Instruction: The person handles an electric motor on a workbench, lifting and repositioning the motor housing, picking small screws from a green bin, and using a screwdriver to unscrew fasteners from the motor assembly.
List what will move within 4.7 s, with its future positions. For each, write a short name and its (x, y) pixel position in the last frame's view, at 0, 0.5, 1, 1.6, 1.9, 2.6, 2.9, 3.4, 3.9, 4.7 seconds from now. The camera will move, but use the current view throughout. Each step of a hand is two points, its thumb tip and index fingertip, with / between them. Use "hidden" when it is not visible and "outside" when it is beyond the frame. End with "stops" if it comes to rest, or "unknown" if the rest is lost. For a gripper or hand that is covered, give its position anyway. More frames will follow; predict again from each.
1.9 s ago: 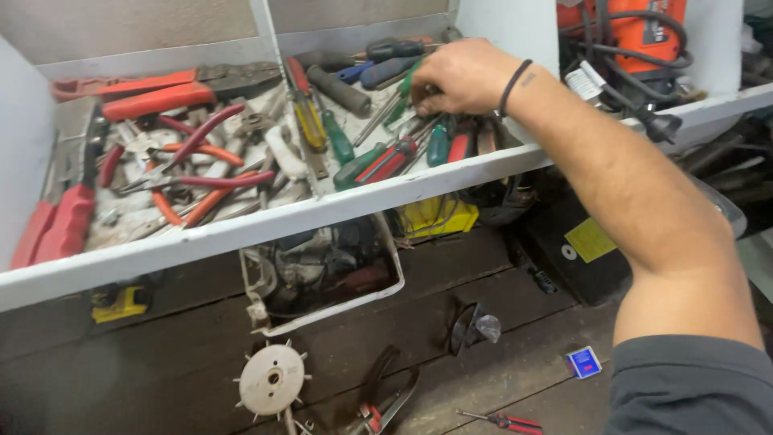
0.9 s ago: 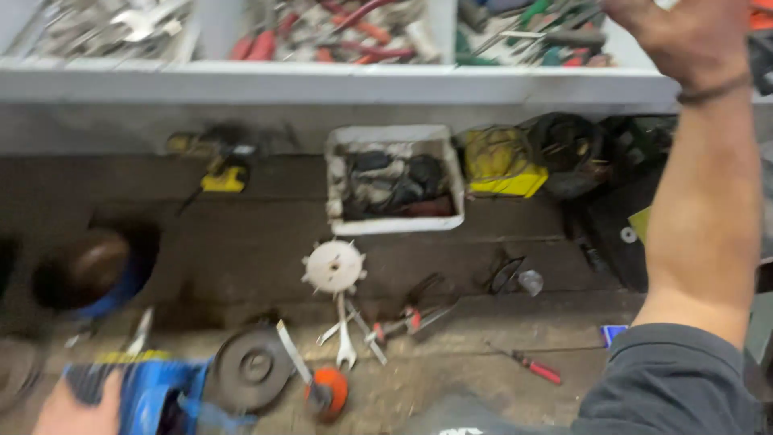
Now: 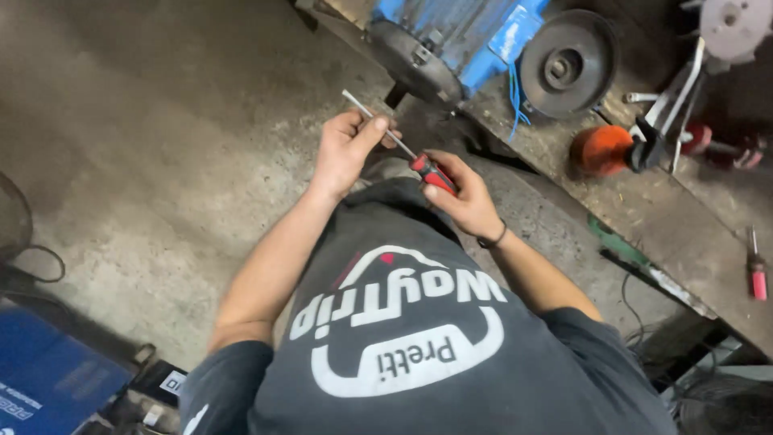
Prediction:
red and black screwdriver: (418, 161) (569, 267) (581, 295) (593, 290) (592, 290) (581, 294) (577, 295) (575, 295) (580, 291) (594, 290)
left hand: (382, 122)/(389, 126) (551, 224)/(570, 219) (612, 237)/(614, 230) (611, 225)/(607, 221) (608, 226)/(605, 224) (607, 245)/(605, 242) (585, 267)/(579, 269) (598, 273)/(596, 274) (591, 266)/(586, 266) (595, 252)/(587, 257)
right hand: (427, 191)/(427, 156) (529, 287)/(543, 274) (526, 316)/(544, 308) (542, 307)/(568, 302) (542, 307)/(570, 305) (545, 320)/(538, 302) (575, 335)/(542, 300) (559, 337)/(519, 324) (566, 321)/(558, 302) (557, 309)/(573, 312)

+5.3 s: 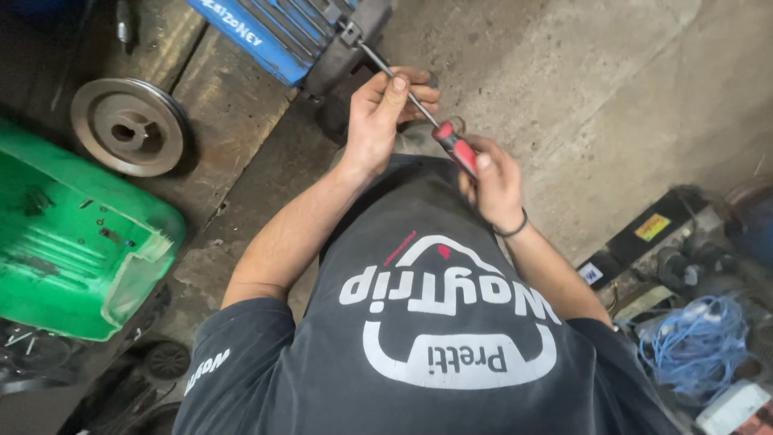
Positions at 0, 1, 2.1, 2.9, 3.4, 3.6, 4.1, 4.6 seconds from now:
red and black screwdriver: (441, 130) (446, 132) (446, 132) (441, 130) (447, 132) (446, 126) (414, 140) (403, 127)
left hand: (400, 79)/(421, 78) (384, 62)/(409, 47) (404, 80)/(428, 76) (396, 80)/(417, 79) (395, 77)/(413, 73) (393, 76)/(410, 70) (362, 95)/(368, 80) (351, 70)/(368, 68)
right hand: (484, 154)/(464, 143) (460, 167)/(479, 138) (470, 168)/(467, 150) (458, 165)/(468, 133) (477, 154)/(451, 153) (474, 150)/(453, 147) (431, 172)/(440, 142) (420, 160)/(432, 134)

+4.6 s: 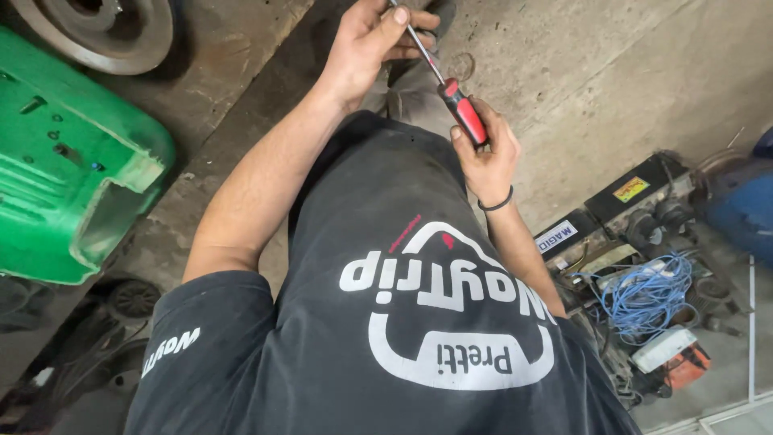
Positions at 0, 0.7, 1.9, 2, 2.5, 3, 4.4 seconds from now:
left hand: (400, 7)/(417, 6) (408, 15)/outside (425, 32)/(420, 42) (425, 31)/(425, 38) (431, 42)/(432, 42) (432, 46)/(430, 49) (435, 44)/(442, 27)
right hand: (456, 129)/(476, 101) (457, 130)/(478, 101) (459, 139)/(485, 115) (472, 137)/(471, 116) (463, 132)/(484, 113) (465, 132)/(484, 110) (452, 125)/(473, 98)

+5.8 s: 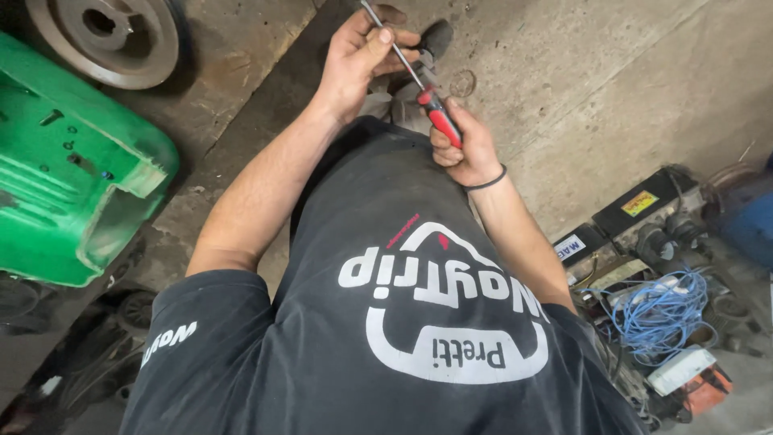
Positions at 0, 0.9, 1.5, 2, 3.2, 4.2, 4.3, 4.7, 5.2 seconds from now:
red and black screwdriver: (426, 95) (448, 104) (508, 29) (515, 34) (519, 35) (528, 31) (524, 28) (527, 29) (531, 26)
left hand: (386, 34)/(396, 22) (412, 48)/(420, 37) outside outside outside outside/(491, 4) outside outside/(493, 5) outside/(491, 6)
right hand: (456, 103)/(429, 113) (461, 131)/(459, 116) (523, 76)/(547, 47) (527, 75)/(548, 54) (558, 69)/(524, 72) (569, 71)/(562, 56) (559, 65)/(530, 80) (572, 69)/(554, 60) (567, 70)/(559, 51)

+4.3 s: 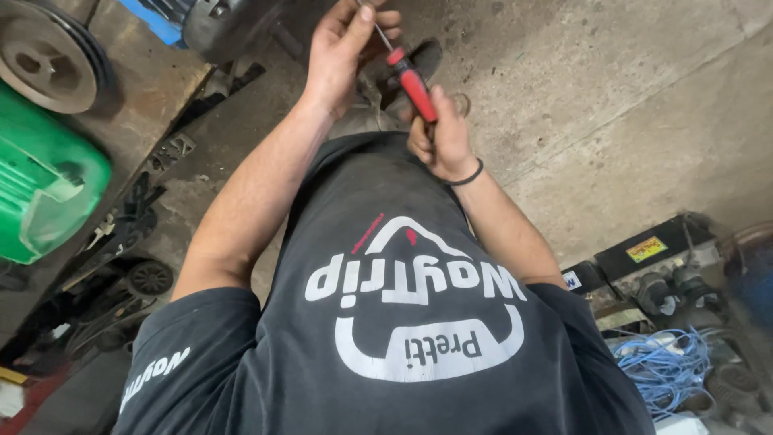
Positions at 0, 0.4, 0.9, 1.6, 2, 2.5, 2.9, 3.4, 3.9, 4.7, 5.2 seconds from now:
red and black screwdriver: (394, 56) (395, 57) (397, 54) (396, 57) (388, 71) (379, 101) (403, 93) stops
left hand: (366, 10)/(377, 14) (375, 9)/(369, 27) (374, 16)/(367, 28) (365, 6)/(370, 9) (361, 18)/(368, 24) (312, 45)/(308, 43) unknown
right hand: (432, 100)/(415, 112) (427, 104)/(428, 94) (420, 105)/(428, 85) (429, 90)/(410, 85) (425, 87)/(391, 97) (396, 138)/(401, 118) (430, 128)/(416, 118) (451, 116)/(420, 125) (434, 134)/(443, 123) (438, 139)/(424, 147) (456, 129)/(428, 154)

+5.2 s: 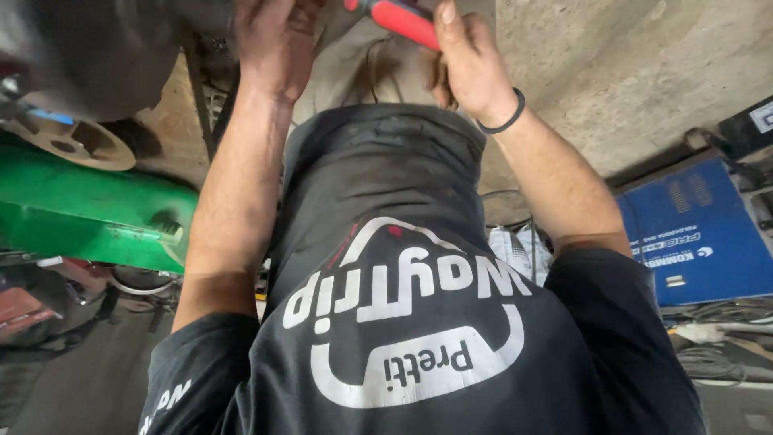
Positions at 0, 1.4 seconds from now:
right hand: (448, 16)/(432, 65) (383, 44)/(402, 28)

